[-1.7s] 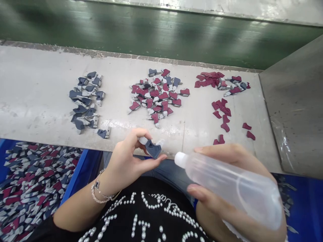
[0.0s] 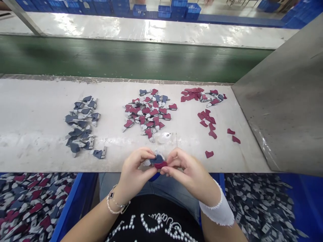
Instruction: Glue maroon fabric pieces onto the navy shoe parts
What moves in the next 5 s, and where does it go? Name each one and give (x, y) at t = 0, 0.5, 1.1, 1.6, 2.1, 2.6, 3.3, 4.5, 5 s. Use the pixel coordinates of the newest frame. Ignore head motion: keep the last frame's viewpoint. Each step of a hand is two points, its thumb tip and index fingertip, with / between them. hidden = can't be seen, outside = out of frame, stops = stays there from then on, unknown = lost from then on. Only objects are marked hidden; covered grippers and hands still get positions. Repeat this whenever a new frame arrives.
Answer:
clear plastic glue bottle: (164, 138) (164, 138) (164, 138) (164, 138) (164, 138) (164, 138) (164, 138) (192, 159) (202, 187)
navy and grey shoe part: (157, 160) (157, 163) (159, 172) (159, 174) (160, 173) (156, 176) (156, 165) (137, 133) (137, 133)
maroon fabric piece: (161, 165) (160, 163) (159, 176) (157, 181) (158, 180) (156, 175) (154, 170) (137, 132) (137, 132)
navy and grey shoe part: hidden hidden hidden hidden hidden hidden hidden (111, 127) (147, 161)
left hand: (158, 164)/(155, 159) (161, 169)/(158, 163) (161, 182)/(159, 173) (157, 183)/(157, 175) (157, 182)/(158, 175) (159, 178)/(154, 177) (161, 169)/(153, 169) (105, 125)/(109, 124) (156, 172)/(147, 147)
right hand: (163, 166)/(165, 165) (163, 159)/(167, 162) (162, 168)/(159, 171) (164, 176)/(160, 176) (165, 174)/(160, 176) (166, 178)/(153, 171) (163, 175)/(153, 165) (186, 174)/(177, 147) (196, 207)/(185, 171)

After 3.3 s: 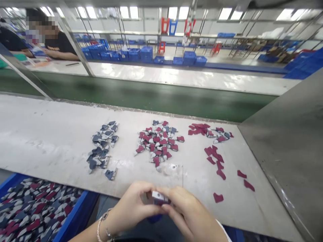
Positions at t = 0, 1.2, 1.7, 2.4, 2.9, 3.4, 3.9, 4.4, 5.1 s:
clear plastic glue bottle: (173, 170) (196, 198) (198, 223) (186, 220) (187, 223) (190, 219) (189, 221) (190, 232) (193, 232)
navy and grey shoe part: (160, 198) (146, 159) stops
maroon fabric piece: (158, 202) (146, 158) stops
navy and grey shoe part: hidden (128, 150) (153, 190) (158, 198) (157, 197) (158, 198) (158, 197) (158, 197) (157, 195)
left hand: (165, 202)/(157, 201) (124, 149)/(126, 148) (160, 204)/(155, 176) (163, 213)/(162, 186) (164, 213)/(162, 186) (164, 214)/(162, 186) (162, 213)/(161, 185) (161, 212)/(160, 185) (160, 206)/(159, 184)
right hand: (167, 209)/(158, 195) (189, 212)/(183, 181) outside/(187, 205) (166, 219)/(175, 206) (164, 223)/(176, 211) (166, 218)/(175, 206) (164, 222)/(176, 209) (162, 230)/(174, 218) (166, 229)/(178, 219)

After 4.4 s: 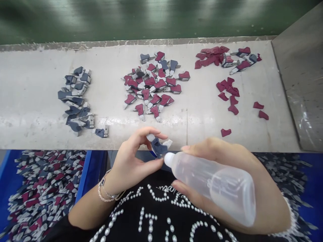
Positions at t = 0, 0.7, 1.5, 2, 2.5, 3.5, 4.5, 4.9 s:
clear plastic glue bottle: (212, 184) (215, 181) (224, 184) (216, 176) (244, 170) (178, 114) stops
navy and grey shoe part: (159, 146) (157, 144) (157, 144) (160, 147) (154, 146) (160, 137) (164, 144) (167, 141)
maroon fabric piece: (226, 132) (226, 132) (226, 132) hidden hidden (227, 131) (204, 143) (187, 152)
left hand: (164, 158)/(160, 134) (163, 153)/(158, 133) (163, 153)/(157, 133) (167, 157)/(163, 135) (163, 156)/(154, 135) (166, 142)/(158, 136) (169, 150)/(161, 142) (170, 149)/(164, 141)
right hand: (168, 184)/(184, 169) (173, 180)/(191, 170) (177, 175)/(199, 169) (174, 167)/(187, 158) (191, 163)/(200, 142) (225, 131)/(225, 128) (230, 128)/(227, 131) (191, 155)/(193, 150)

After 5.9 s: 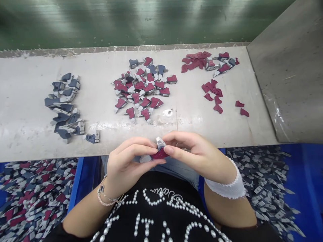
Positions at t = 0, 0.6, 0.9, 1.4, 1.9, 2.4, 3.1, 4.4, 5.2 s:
navy and grey shoe part: (157, 149) (157, 150) (158, 153) (157, 152) (152, 159) (151, 153) (155, 159) hidden hidden
left hand: (162, 161)/(156, 152) (162, 163)/(157, 154) (161, 166)/(158, 157) (158, 163)/(154, 156) (154, 159)/(152, 154) (153, 154)/(152, 153) (160, 163)/(151, 160) (81, 90)/(75, 85) (113, 145)/(96, 133)
right hand: (162, 148)/(161, 150) (164, 150)/(160, 155) (165, 154)/(165, 165) (161, 158)/(155, 157) (168, 162)/(148, 151) (161, 158)/(147, 156) (163, 166)/(144, 154) unknown

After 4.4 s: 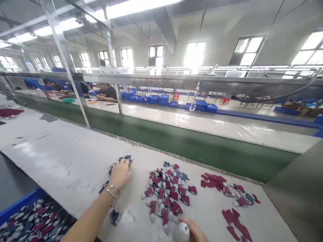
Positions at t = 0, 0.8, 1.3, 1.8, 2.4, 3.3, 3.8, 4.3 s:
navy and grey shoe part: hidden (143, 220) outside outside outside stops
left hand: (134, 169)/(133, 164) (143, 233)/(136, 213) outside outside/(168, 219) outside/(173, 230) outside/(173, 228) outside/(174, 228) outside/(176, 230)

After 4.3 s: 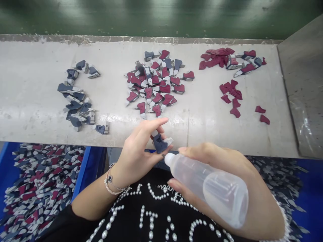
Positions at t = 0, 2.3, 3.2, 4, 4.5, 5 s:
clear plastic glue bottle: (208, 186) (256, 168) (190, 118) stops
navy and grey shoe part: (160, 143) (154, 140) (159, 144) (162, 146) (171, 141) (155, 121)
maroon fabric piece: hidden hidden hidden (225, 100) (180, 152) hidden
left hand: (169, 145)/(170, 119) (173, 151)/(160, 120) (168, 151)/(162, 133) (167, 155)/(160, 138) (172, 144)/(174, 135) (160, 126)/(152, 115)
right hand: (168, 181)/(182, 169) (198, 163)/(207, 135) (221, 99)/(224, 93) (224, 100)/(220, 96) (185, 150)/(188, 151) (180, 144)/(184, 147)

